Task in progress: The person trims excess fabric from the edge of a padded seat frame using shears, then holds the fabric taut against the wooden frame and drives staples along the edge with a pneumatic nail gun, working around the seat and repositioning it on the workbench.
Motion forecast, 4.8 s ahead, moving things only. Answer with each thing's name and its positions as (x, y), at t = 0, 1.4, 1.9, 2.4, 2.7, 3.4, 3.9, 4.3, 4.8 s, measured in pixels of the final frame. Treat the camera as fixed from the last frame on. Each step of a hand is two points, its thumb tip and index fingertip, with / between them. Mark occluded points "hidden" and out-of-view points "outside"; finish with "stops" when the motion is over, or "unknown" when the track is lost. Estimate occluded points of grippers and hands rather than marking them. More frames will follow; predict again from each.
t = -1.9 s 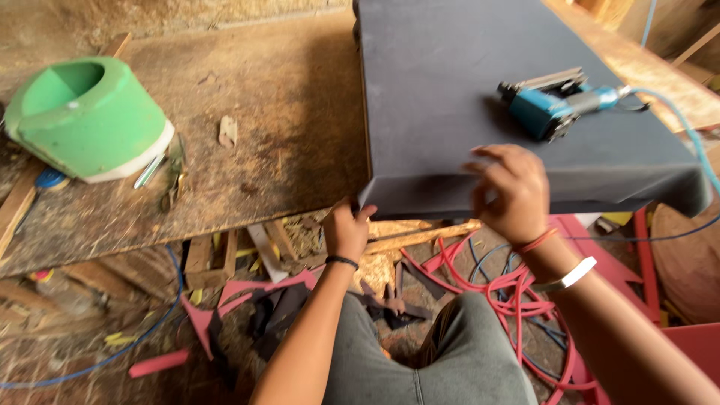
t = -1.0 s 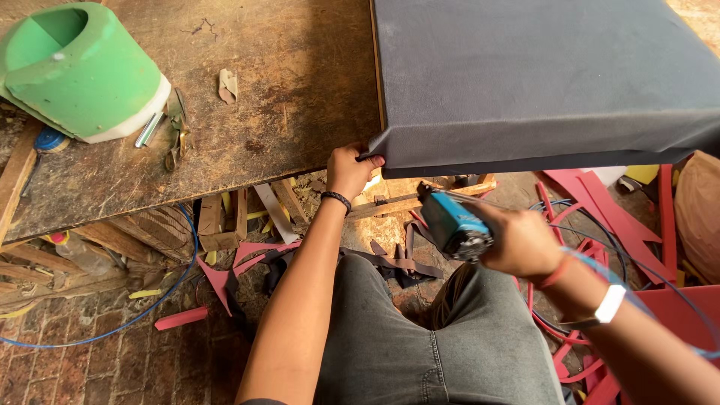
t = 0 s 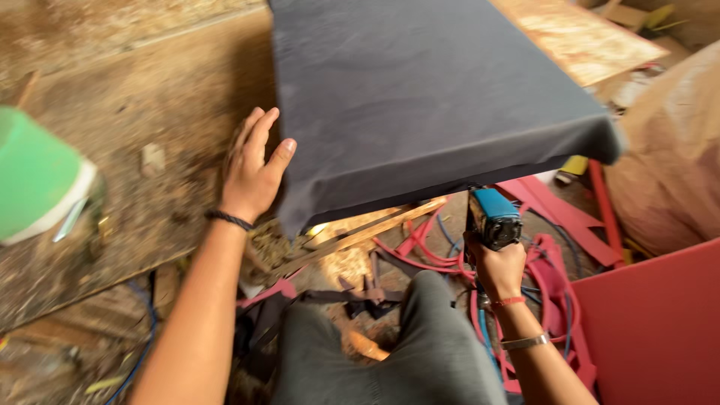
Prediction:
blue pneumatic staple gun: (492, 220) (561, 214) (561, 213) (534, 212) (531, 212) (501, 215) (471, 219) (480, 219) (448, 218)
padded seat frame with dark grey fabric: (416, 84) (397, 99) (431, 99) stops
left hand: (293, 150)/(277, 118) (556, 145)/(561, 132) (581, 144)/(598, 110) (493, 168)/(524, 104) (480, 173)/(527, 108) (438, 180)/(480, 115) (429, 177)/(465, 117) (399, 189)/(418, 121) (401, 188)/(410, 125)
right hand: (469, 235)/(476, 242) (538, 213)/(535, 215) (534, 213)/(531, 206) (507, 219)/(508, 206) (504, 222)/(507, 208) (475, 230)/(477, 217) (451, 235)/(454, 230) (458, 236)/(459, 231) (429, 233)/(435, 232)

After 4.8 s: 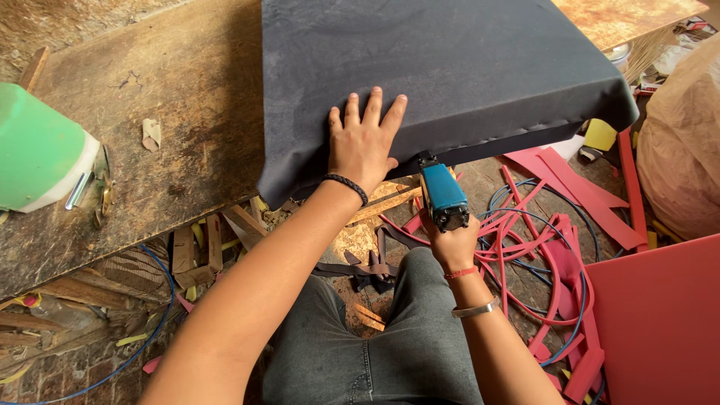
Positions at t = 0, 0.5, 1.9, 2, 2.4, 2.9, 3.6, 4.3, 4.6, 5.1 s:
blue pneumatic staple gun: (442, 196) (438, 201) (380, 214) (375, 210) (360, 212) (413, 229) (366, 214) (396, 219) (382, 213) (380, 250)
left hand: (393, 163)/(401, 95) (385, 163)/(405, 97) (345, 175)/(325, 115) (340, 174)/(326, 116) (301, 160)/(317, 126) (332, 175)/(315, 127) (315, 171)/(315, 126) (365, 169)/(314, 128) (337, 180)/(315, 133) (332, 179)/(328, 175)
right hand: (422, 211)/(429, 210) (421, 218)/(429, 217) (382, 231)/(386, 202) (381, 230)/(383, 198) (372, 235)/(373, 202) (406, 252)/(414, 229) (381, 235)/(372, 196) (398, 235)/(403, 201) (395, 235)/(392, 198) (383, 265)/(389, 234)

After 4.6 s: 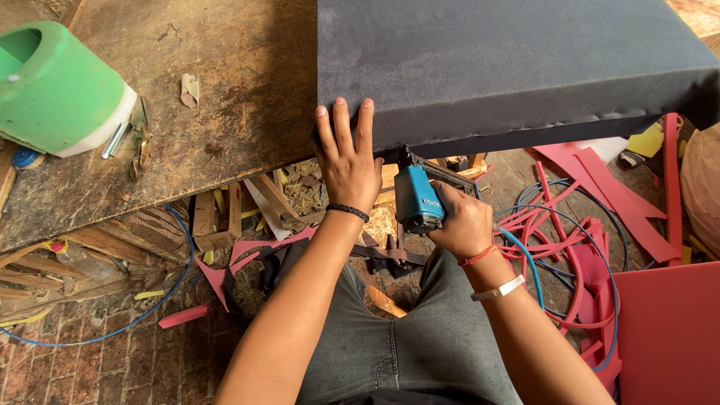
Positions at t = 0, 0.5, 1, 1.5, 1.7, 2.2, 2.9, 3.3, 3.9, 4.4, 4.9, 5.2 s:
blue pneumatic staple gun: (422, 197) (415, 235) (414, 246) (444, 236) (446, 236) (444, 239) (487, 187) (486, 189) (484, 207) (523, 210) (411, 38) (451, 55)
padded seat frame with dark grey fabric: (501, 51) (501, 51) (501, 51) (501, 51) (501, 51) (501, 51) (501, 51) (501, 51) (501, 51) (501, 51) outside (537, 9)
left hand: (378, 157)/(367, 104) (374, 155)/(370, 151) (394, 161)/(390, 165) (437, 159)/(438, 150) (435, 180)/(434, 181) (482, 134)/(496, 70) (450, 117)/(500, 80) (441, 114)/(495, 81) (440, 120)/(484, 86) (425, 146)/(428, 91) (359, 136)/(345, 132) (458, 174)/(437, 149)
right hand: (432, 221)/(434, 182) (416, 251)/(426, 220) (418, 259)/(424, 229) (441, 249)/(458, 224) (443, 248)/(461, 223) (443, 253)/(460, 228) (485, 204)/(499, 173) (487, 212)/(498, 175) (481, 223)/(495, 200) (514, 226)/(524, 212) (402, 78)/(401, 14) (435, 102)/(441, 33)

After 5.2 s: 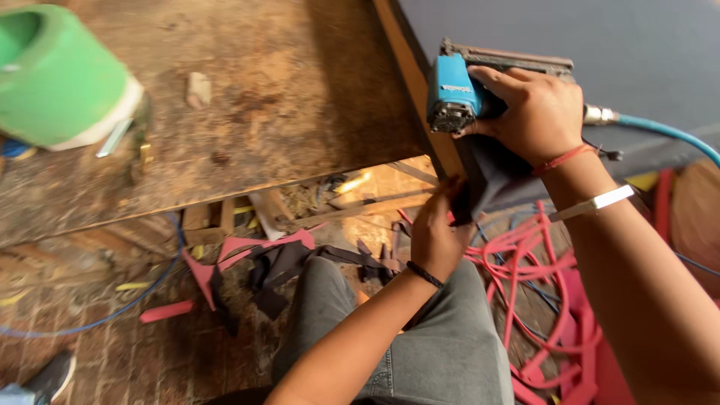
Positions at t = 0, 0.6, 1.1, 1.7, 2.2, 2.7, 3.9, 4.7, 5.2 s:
blue pneumatic staple gun: (478, 92) (483, 98) (508, 192) (463, 247) (480, 279) (479, 262) (480, 244) (387, 231) (276, 123)
padded seat frame with dark grey fabric: (568, 56) (585, 78) (574, 79) (566, 75) (557, 72) (567, 69) (407, 25) stops
left hand: (473, 210)/(454, 183) (439, 210)/(444, 215) (458, 196)/(454, 193) (480, 190)/(477, 190) (468, 199)/(467, 179) (485, 166)/(486, 166) (441, 163)/(445, 161) (302, 268)/(298, 271) (247, 193)/(240, 193)
right hand: (457, 137)/(470, 70) (463, 139)/(486, 68) (509, 247)/(510, 152) (455, 277)/(481, 237) (476, 315)/(498, 260) (478, 300)/(494, 241) (455, 268)/(477, 238) (390, 227)/(377, 202) (278, 121)/(294, 128)

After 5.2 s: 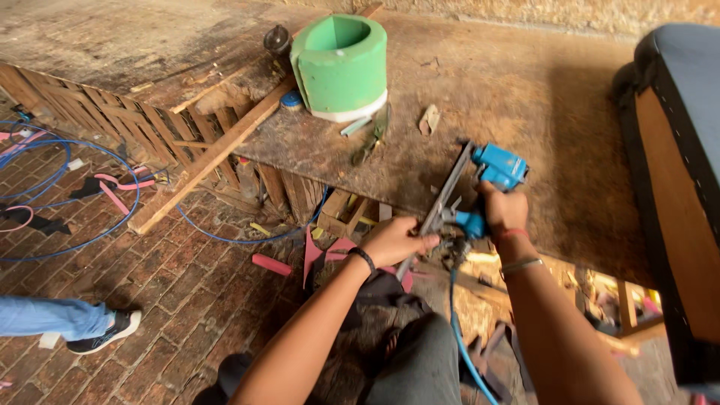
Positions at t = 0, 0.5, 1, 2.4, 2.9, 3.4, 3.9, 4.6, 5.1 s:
blue pneumatic staple gun: (481, 189) (482, 200) (477, 199) (556, 400) outside outside outside outside outside
padded seat frame with dark grey fabric: (686, 169) (686, 169) (686, 169) (686, 169) (686, 169) (686, 169) (686, 169) outside outside
single strip of metal staples: hidden (359, 129) (342, 137) (560, 389) hidden hidden hidden hidden hidden
left hand: (426, 234)/(416, 229) (352, 137)/(348, 123) (335, 141)/(330, 140) outside/(542, 392) outside (511, 362)/(528, 383) (608, 349)/(627, 404) (637, 290)/(663, 310) outside
right hand: (479, 186)/(487, 199) (479, 197)/(486, 208) (472, 199)/(481, 210) outside/(536, 375) outside/(529, 391) outside outside outside outside

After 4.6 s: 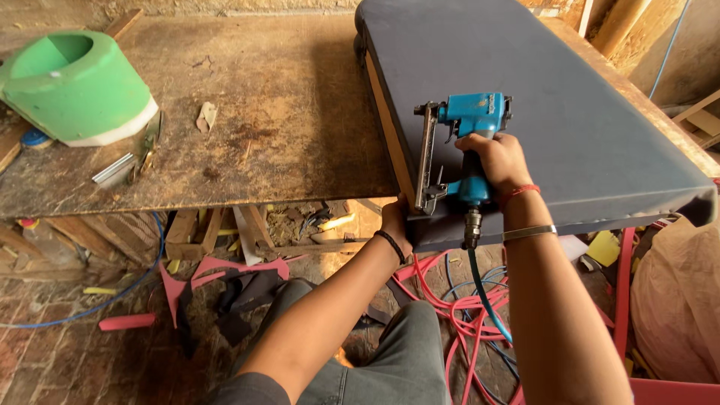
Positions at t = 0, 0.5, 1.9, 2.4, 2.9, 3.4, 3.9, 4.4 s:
blue pneumatic staple gun: (467, 137) (599, 186) (593, 398) (523, 370) (515, 383) (502, 360) (484, 351) (499, 368)
padded seat frame with dark grey fabric: (512, 101) (534, 173) (505, 176) (496, 166) (494, 169) (492, 170) (487, 174) (494, 168)
left hand: (406, 193)/(424, 200) (495, 314)/(478, 278) (524, 295)/(509, 283) (524, 290)/(514, 282) (527, 291)/(514, 283) (527, 285)/(509, 278) (522, 279)/(504, 270) (522, 275)/(503, 269)
right hand: (466, 143)/(468, 149) (606, 189)/(591, 192) outside/(599, 380) (524, 404)/(543, 350) outside/(532, 364) (505, 394)/(525, 360) (485, 383)/(506, 342) (486, 396)/(517, 349)

